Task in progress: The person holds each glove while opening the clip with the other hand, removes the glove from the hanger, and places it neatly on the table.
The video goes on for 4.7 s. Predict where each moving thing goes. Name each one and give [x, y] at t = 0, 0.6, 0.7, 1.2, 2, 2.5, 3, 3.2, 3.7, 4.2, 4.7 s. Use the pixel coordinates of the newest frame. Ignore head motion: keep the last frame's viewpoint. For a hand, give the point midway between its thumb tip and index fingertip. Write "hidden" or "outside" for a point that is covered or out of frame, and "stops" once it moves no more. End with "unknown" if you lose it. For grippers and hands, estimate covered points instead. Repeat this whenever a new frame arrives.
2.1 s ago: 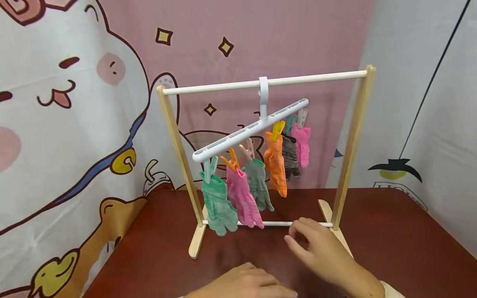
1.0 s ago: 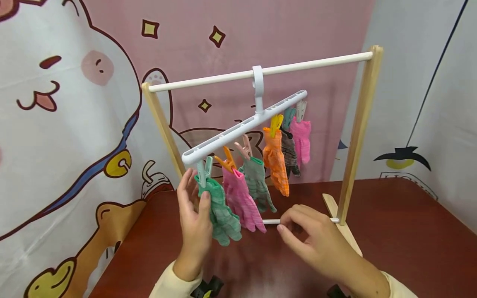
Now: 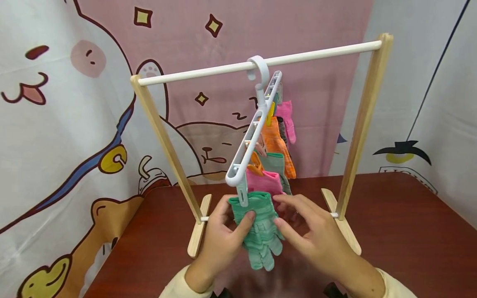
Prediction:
green knit glove: [259, 229] [271, 230] [271, 230] [274, 230] [271, 234] [271, 234] [272, 234] [271, 237] stops
mint green clothespin: [242, 193] [242, 193] [242, 193] [265, 190] [263, 193] [265, 194] [265, 194] [260, 193] [263, 191] [193, 151] [193, 151]
left hand: [257, 207] [271, 211] [266, 203] [270, 180] [269, 180] [270, 182] [266, 181] [262, 180] [265, 178] [221, 176] [183, 174]
right hand: [280, 213] [280, 219] [281, 219] [284, 219] [282, 222] [274, 221] [275, 224] [276, 229] [276, 234] [284, 237] [284, 239]

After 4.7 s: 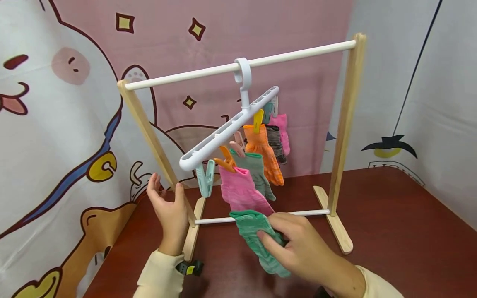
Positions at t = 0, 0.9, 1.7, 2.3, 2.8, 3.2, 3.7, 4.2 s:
green knit glove: [259, 240] [256, 239] [295, 235] [295, 256] [345, 237] [347, 231] [345, 227] [348, 227]
left hand: [173, 179] [196, 198] stops
right hand: [272, 239] [266, 235] [316, 213] [353, 206] [371, 195] [367, 194] [360, 193] [363, 200]

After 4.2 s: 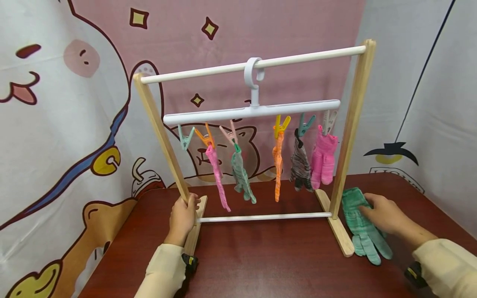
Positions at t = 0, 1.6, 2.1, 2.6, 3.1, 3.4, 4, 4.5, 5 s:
green knit glove: [362, 224] [361, 231] [358, 235] stops
right hand: [365, 204] [366, 215] [362, 205] [339, 209] [316, 216] [305, 218] [278, 218] [268, 214] [259, 212]

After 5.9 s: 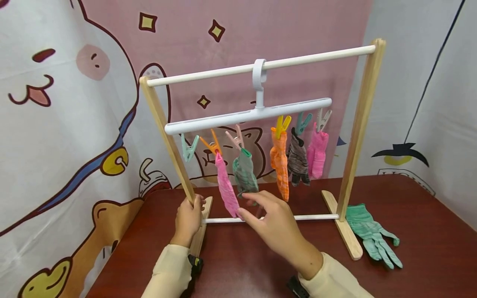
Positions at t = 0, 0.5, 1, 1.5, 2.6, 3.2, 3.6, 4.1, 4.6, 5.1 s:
pink knit glove: [226, 185] [230, 185] [234, 187] [235, 190] [238, 197] [241, 199] [243, 200] [245, 201] [246, 203] [249, 203]
orange clothespin: [213, 144] [213, 144] [213, 144] [213, 144] [213, 144] [213, 144] [213, 144] [213, 144] [239, 162] [240, 163]
left hand: [206, 197] [206, 197] [206, 198] [205, 197] [206, 197] [190, 183] [211, 170] [238, 159] [244, 153] [245, 155]
right hand: [245, 205] [246, 205] [253, 207] [260, 202] [248, 216] [247, 217] [245, 216] [244, 215] [244, 214] [248, 216]

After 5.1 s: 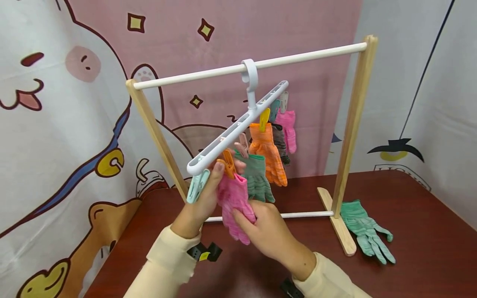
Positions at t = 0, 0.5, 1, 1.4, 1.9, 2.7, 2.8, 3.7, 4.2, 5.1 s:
pink knit glove: [235, 206] [238, 208] [237, 214] [237, 213] [237, 214] [238, 214] [238, 213] [250, 209] [273, 209] [320, 210]
orange clothespin: [229, 165] [227, 165] [223, 165] [221, 161] [208, 152] stops
left hand: [234, 156] [234, 155] [231, 154] [227, 153] [203, 170] [196, 181] [195, 182] [194, 185] stops
right hand: [240, 216] [241, 213] [246, 220] [245, 220] [250, 221] [250, 221] [250, 221] [256, 219] [280, 215] [324, 214]

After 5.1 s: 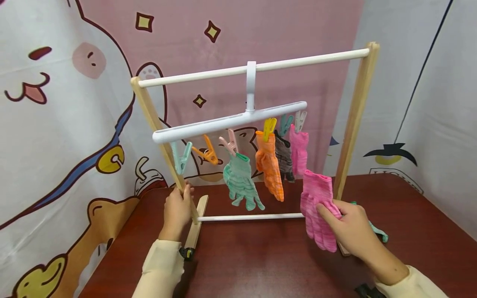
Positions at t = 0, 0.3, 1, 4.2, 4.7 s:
pink knit glove: [319, 209] [325, 209] [360, 216] hidden hidden
right hand: [323, 212] [330, 212] [364, 215] unknown

